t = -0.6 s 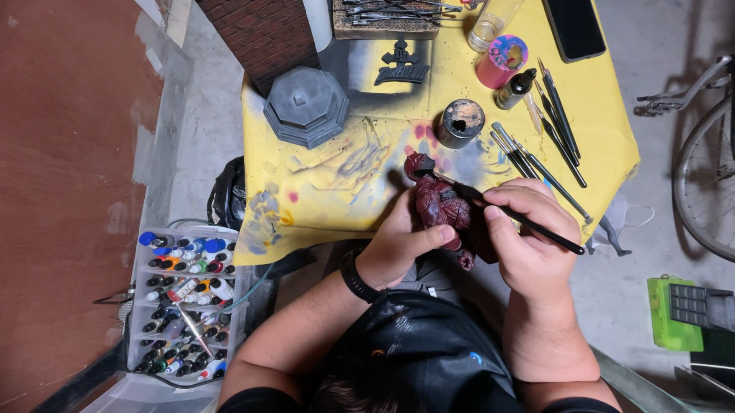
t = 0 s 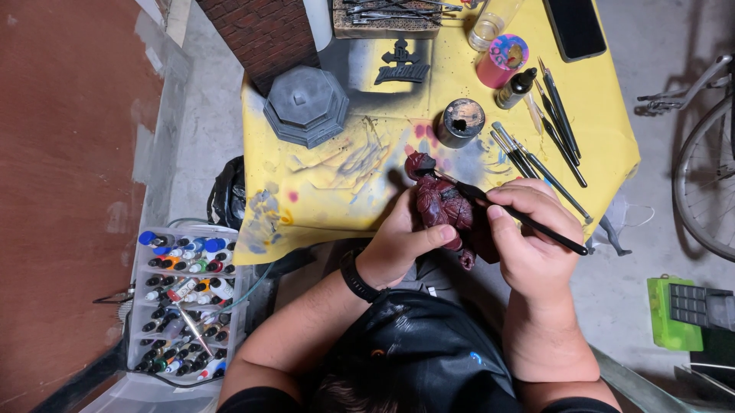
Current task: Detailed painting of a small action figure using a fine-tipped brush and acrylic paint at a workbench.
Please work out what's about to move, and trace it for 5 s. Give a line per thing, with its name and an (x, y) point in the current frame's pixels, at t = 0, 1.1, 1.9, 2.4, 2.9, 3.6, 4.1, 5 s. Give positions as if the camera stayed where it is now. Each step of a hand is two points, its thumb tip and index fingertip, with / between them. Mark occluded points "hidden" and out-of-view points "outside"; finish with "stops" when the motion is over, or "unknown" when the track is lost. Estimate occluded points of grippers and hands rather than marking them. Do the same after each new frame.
black-handled paintbrush: (505, 210) (510, 211) (508, 210) (509, 210) (509, 210) (511, 211) (513, 210) (532, 223)
right hand: (491, 202)/(495, 199) (494, 202)/(497, 200) (488, 202)/(493, 199) (493, 202)/(496, 199) (493, 201)/(497, 199) (494, 201)/(498, 200) (496, 200)/(499, 199) (521, 216)/(521, 211)

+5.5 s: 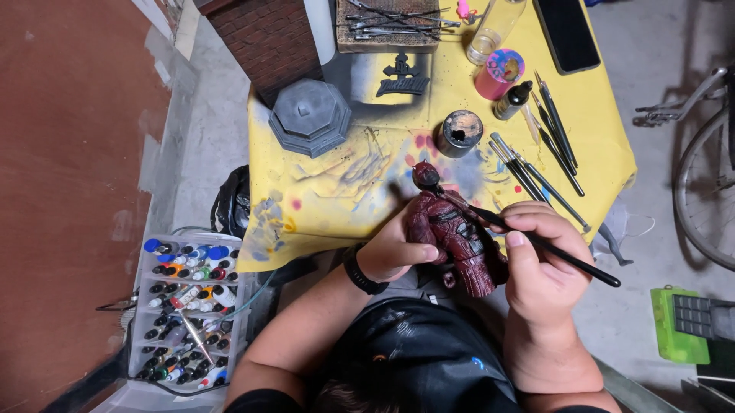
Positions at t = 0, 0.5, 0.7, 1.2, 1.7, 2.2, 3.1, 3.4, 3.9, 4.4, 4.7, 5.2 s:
dark red action figure: (454, 228) (451, 225) (450, 226) (449, 226) (449, 226) (449, 226) (450, 226) (445, 233) (440, 233) stops
left hand: (443, 258)/(444, 204) (444, 251)/(447, 191) (443, 249)/(445, 192) (444, 249)/(445, 190) (443, 251)/(444, 192) (444, 249)/(445, 193) (441, 250)/(444, 191) (431, 260)/(452, 183) (426, 264)/(452, 184) (437, 266)/(447, 185) stops

